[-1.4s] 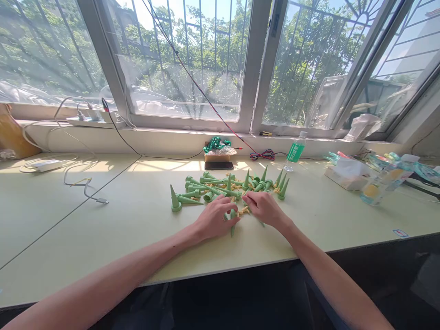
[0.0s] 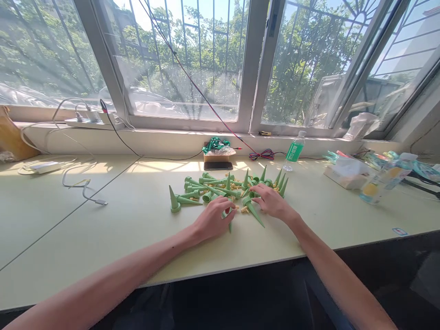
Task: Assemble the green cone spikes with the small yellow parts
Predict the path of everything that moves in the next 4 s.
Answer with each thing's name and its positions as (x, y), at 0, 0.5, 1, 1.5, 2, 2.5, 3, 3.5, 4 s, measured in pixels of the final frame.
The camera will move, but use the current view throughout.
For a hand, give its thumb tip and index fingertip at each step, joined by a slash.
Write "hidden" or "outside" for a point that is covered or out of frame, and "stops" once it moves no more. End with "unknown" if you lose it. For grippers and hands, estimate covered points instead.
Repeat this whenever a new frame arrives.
green cone spike: (254, 194) (242, 195) (234, 203) stops
left hand: (234, 209)/(235, 214) (238, 210)/(238, 199) (237, 209)/(235, 201) (234, 202)/(233, 191) stops
right hand: (254, 198)/(249, 192) (241, 201)/(240, 194) (234, 210)/(235, 202) (242, 198)/(236, 193) (234, 209)/(230, 188) (232, 210)/(230, 191) (231, 212)/(229, 190) stops

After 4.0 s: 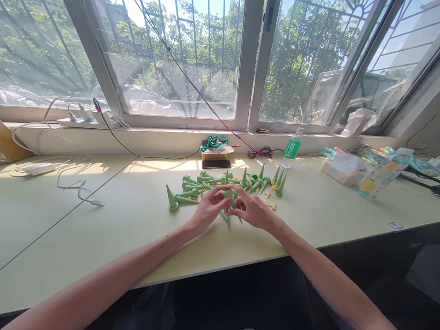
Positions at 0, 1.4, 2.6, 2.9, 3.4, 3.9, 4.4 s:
small yellow part: hidden (262, 202) (258, 183) (255, 183) (238, 190) stops
left hand: (233, 198)/(233, 189) (232, 199)/(229, 202) (233, 200)/(230, 203) (233, 199)/(230, 203) (233, 199)/(230, 202) (232, 197)/(229, 200) (230, 196)/(228, 199)
right hand: (227, 211)/(226, 186) (263, 201)/(267, 204) (257, 180)/(261, 184) (254, 181)/(257, 184) (242, 193)/(236, 193) stops

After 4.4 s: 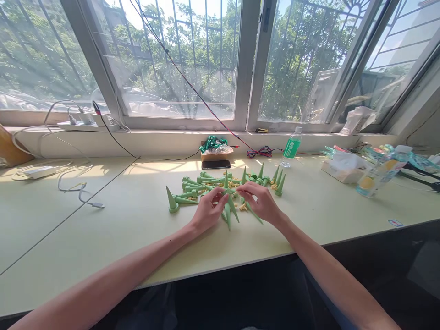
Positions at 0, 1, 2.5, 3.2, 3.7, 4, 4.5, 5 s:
right hand: (242, 192)/(236, 193) (241, 195)/(237, 195) (239, 195)/(244, 203) (238, 196)/(248, 206) (237, 199)/(234, 193) (238, 197)/(237, 200) (237, 198)/(238, 202) (237, 201)/(233, 196)

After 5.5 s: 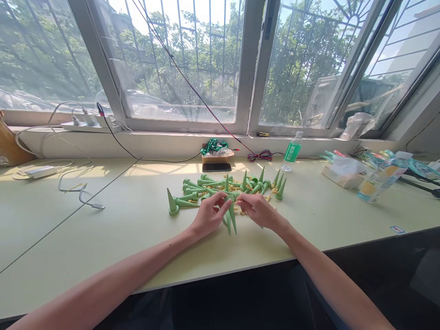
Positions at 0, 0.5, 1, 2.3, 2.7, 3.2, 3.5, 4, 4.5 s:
left hand: (233, 201)/(230, 203) (233, 202)/(231, 204) (235, 207)/(235, 207) (235, 208)/(233, 196) (233, 203)/(229, 193) (235, 208)/(232, 197) stops
right hand: (238, 202)/(241, 209) (241, 198)/(245, 207) (240, 199)/(247, 209) (240, 201)/(246, 212) (235, 206)/(235, 201) (239, 200)/(246, 212) (238, 201)/(240, 205) (238, 203)/(233, 195) (239, 202)/(235, 199)

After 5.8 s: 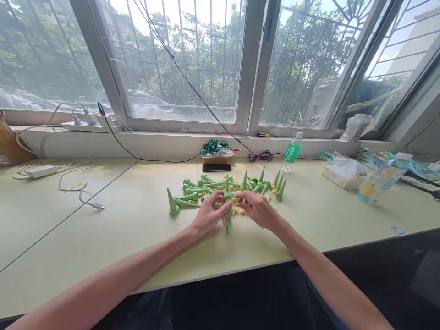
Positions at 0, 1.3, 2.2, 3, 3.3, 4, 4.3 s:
right hand: (238, 204)/(234, 200) (238, 204)/(235, 199) (237, 206)/(234, 201) (239, 203)/(248, 212) (241, 200)/(241, 207) (240, 198)/(240, 201) (238, 203)/(237, 201)

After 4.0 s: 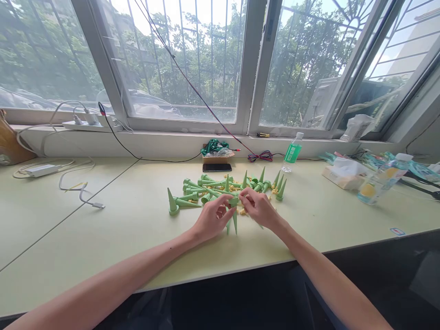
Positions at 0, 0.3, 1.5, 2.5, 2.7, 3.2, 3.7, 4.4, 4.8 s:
left hand: (237, 209)/(235, 201) (234, 203)/(231, 198) (232, 198)/(228, 200) (235, 207)/(233, 203) (235, 208)/(235, 204) (234, 203)/(231, 200) stops
right hand: (241, 198)/(240, 202) (238, 203)/(237, 201) (238, 206)/(235, 202) (241, 200)/(240, 205) (241, 199)/(239, 201) (238, 205)/(235, 199) (240, 202)/(245, 211) (240, 199)/(239, 203) (238, 202)/(238, 202)

